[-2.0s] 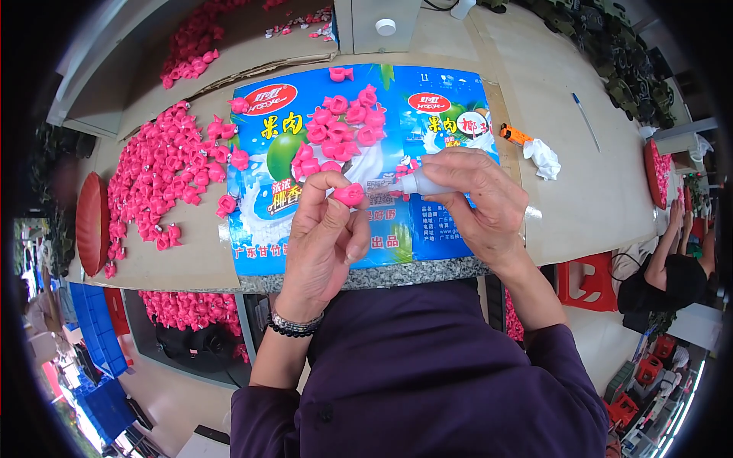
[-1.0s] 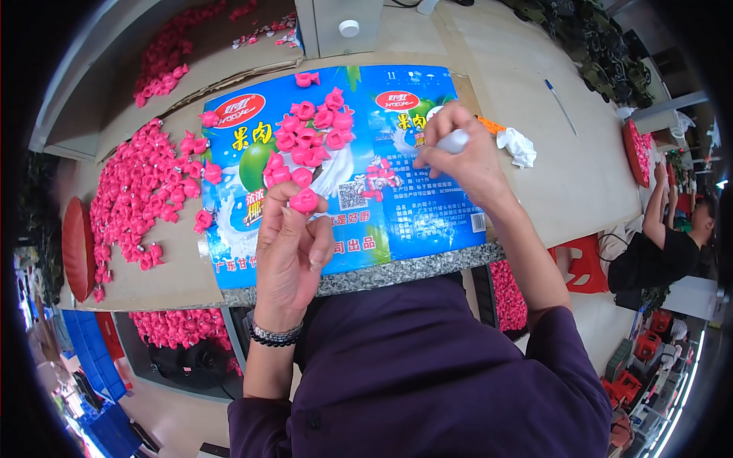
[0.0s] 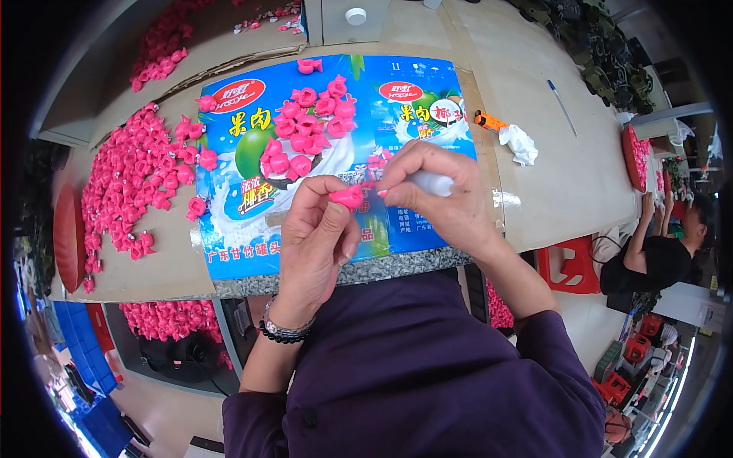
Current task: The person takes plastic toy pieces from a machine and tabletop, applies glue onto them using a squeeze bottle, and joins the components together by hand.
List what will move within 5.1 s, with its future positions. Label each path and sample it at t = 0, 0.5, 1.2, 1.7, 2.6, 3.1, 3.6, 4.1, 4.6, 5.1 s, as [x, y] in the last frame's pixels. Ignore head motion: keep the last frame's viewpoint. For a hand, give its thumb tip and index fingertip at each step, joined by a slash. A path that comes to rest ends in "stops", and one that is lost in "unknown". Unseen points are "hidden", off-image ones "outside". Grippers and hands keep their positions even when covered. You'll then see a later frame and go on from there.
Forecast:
white glue squeeze bottle: [432, 183] [414, 186] [406, 193] [402, 183] [416, 158] [400, 174] [399, 178] [403, 178] [402, 180] [415, 169]
pink plastic toy body: [348, 197] [358, 204] [356, 213] [206, 178] stops
pink plastic toy body: [277, 164] [277, 164] [277, 164] [277, 164] [319, 184] [323, 200] [323, 202] [321, 199] [318, 200] [315, 199]
small pink and silver toy insert: [383, 194] [373, 201] [370, 208] hidden hidden hidden hidden hidden hidden hidden
left hand: [337, 196]/[344, 190] [357, 204]/[359, 199] [358, 212]/[359, 210] [217, 176]/[195, 167] [329, 193]/[311, 176] [303, 199]/[332, 184] [304, 200]/[332, 187] [328, 216]/[312, 182] [333, 223]/[304, 189] [330, 220]/[300, 189]
right hand: [382, 197]/[388, 184] [370, 208]/[380, 193] [365, 212]/[370, 192] [364, 196]/[365, 178] [409, 172]/[410, 136] [411, 181]/[410, 164] [410, 184]/[407, 167] [412, 185]/[413, 167] [407, 190]/[408, 170] [419, 178]/[420, 154]

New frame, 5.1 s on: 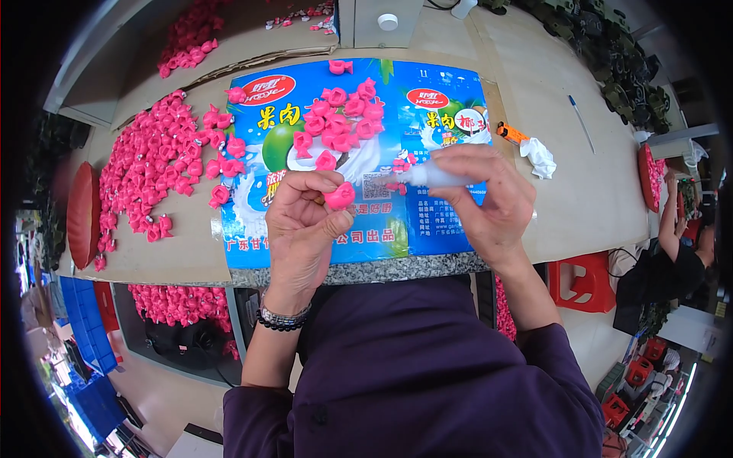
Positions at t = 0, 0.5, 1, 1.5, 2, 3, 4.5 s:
white glue squeeze bottle: [438, 174] [460, 135] [421, 156] [432, 155] [441, 172] [430, 179] [418, 188]
pink plastic toy body: [339, 197] [331, 199] [335, 207] [348, 206] [359, 207] [364, 203] [370, 213]
small pink and silver toy insert: hidden hidden hidden hidden hidden [387, 191] [381, 205]
left hand: [352, 218]/[325, 186] [322, 209]/[318, 187] [327, 215]/[327, 196] [341, 212]/[342, 196] [352, 214]/[352, 192] [364, 213]/[360, 193] [377, 219]/[367, 205]
right hand: [441, 183]/[444, 160] [441, 142]/[444, 125] [417, 152]/[403, 156] [428, 153]/[419, 146] [443, 164]/[431, 151] [385, 201]/[393, 183] [379, 204]/[393, 177]

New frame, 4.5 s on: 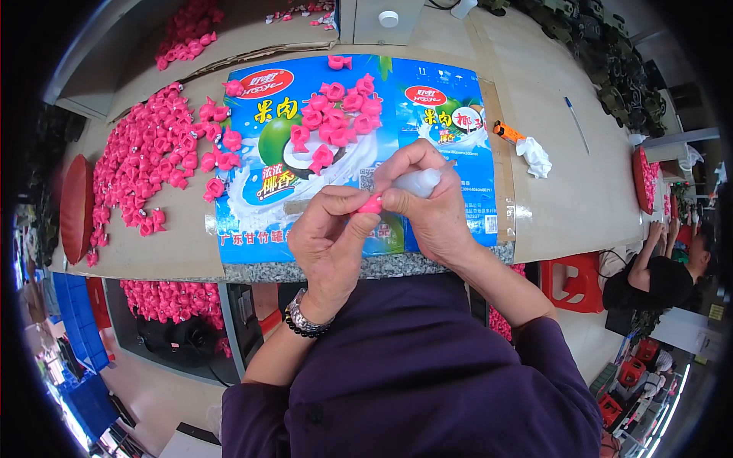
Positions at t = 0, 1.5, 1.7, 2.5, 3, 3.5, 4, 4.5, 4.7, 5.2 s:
white glue squeeze bottle: [417, 183] [434, 163] [429, 169] [423, 178] [430, 175] [430, 177] [432, 177] [467, 144] [474, 154] [426, 184]
pink plastic toy body: [369, 206] [216, 177] stops
pink plastic toy body: [322, 158] [346, 183] [350, 191] [349, 202] [351, 192] [349, 191] [349, 191] [336, 186] [319, 185] [332, 195]
left hand: [374, 214]/[365, 199] [326, 177]/[357, 177] [324, 181]/[358, 185] [320, 181]/[358, 203] [348, 199]/[352, 184] [351, 203]/[342, 187] [355, 205]/[338, 187] [339, 198]/[328, 183] [307, 191]/[315, 179] [318, 200]/[327, 189]
right hand: [378, 198]/[392, 171] [443, 166]/[440, 150] [438, 169]/[435, 154] [433, 180]/[428, 164] [437, 175]/[435, 161] [438, 180]/[436, 165] [440, 178]/[436, 166] [454, 160]/[466, 127] [445, 156]/[457, 137] [420, 179]/[422, 170]

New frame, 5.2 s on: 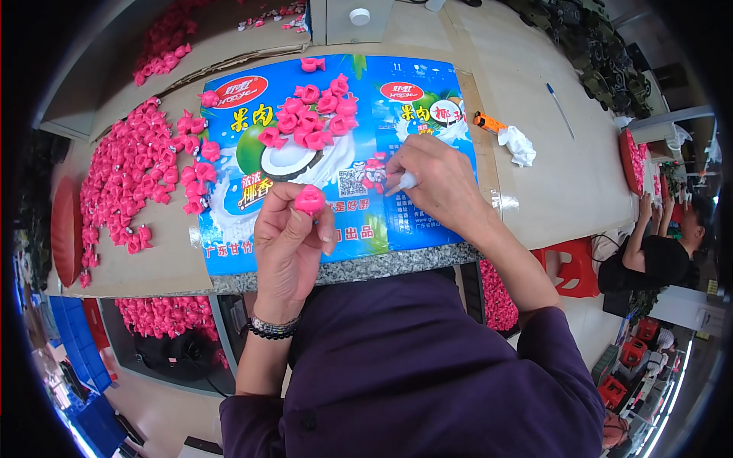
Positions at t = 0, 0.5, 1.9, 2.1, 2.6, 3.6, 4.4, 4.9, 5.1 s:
white glue squeeze bottle: [407, 181] [433, 161] [416, 174] [410, 175] [403, 180] [412, 175] [411, 161] [413, 163] [409, 168]
pink plastic toy body: [309, 200] [347, 206] [363, 212] [364, 213] [362, 213] hidden [222, 181] stops
pink plastic toy body: [271, 137] [271, 137] [271, 137] [271, 137] [271, 137] [271, 137] [296, 156] [324, 187] [321, 194]
small pink and silver toy insert: hidden [392, 173] [377, 205] [376, 206] [372, 207] hidden hidden hidden hidden
left hand: [295, 207]/[305, 194] [336, 210]/[343, 202] [364, 215]/[363, 205] [365, 216]/[366, 206] [365, 215]/[363, 207] [258, 158]/[248, 140] [290, 157]/[294, 150] [304, 180]/[324, 181] [298, 177]/[328, 194]
right hand: [401, 177]/[402, 167] [394, 175]/[391, 165] [376, 206]/[388, 187] [375, 207]/[383, 187] [367, 210]/[375, 182] [377, 187]/[386, 171] [396, 174]/[393, 145] [413, 170]/[414, 148] [410, 171]/[414, 150]

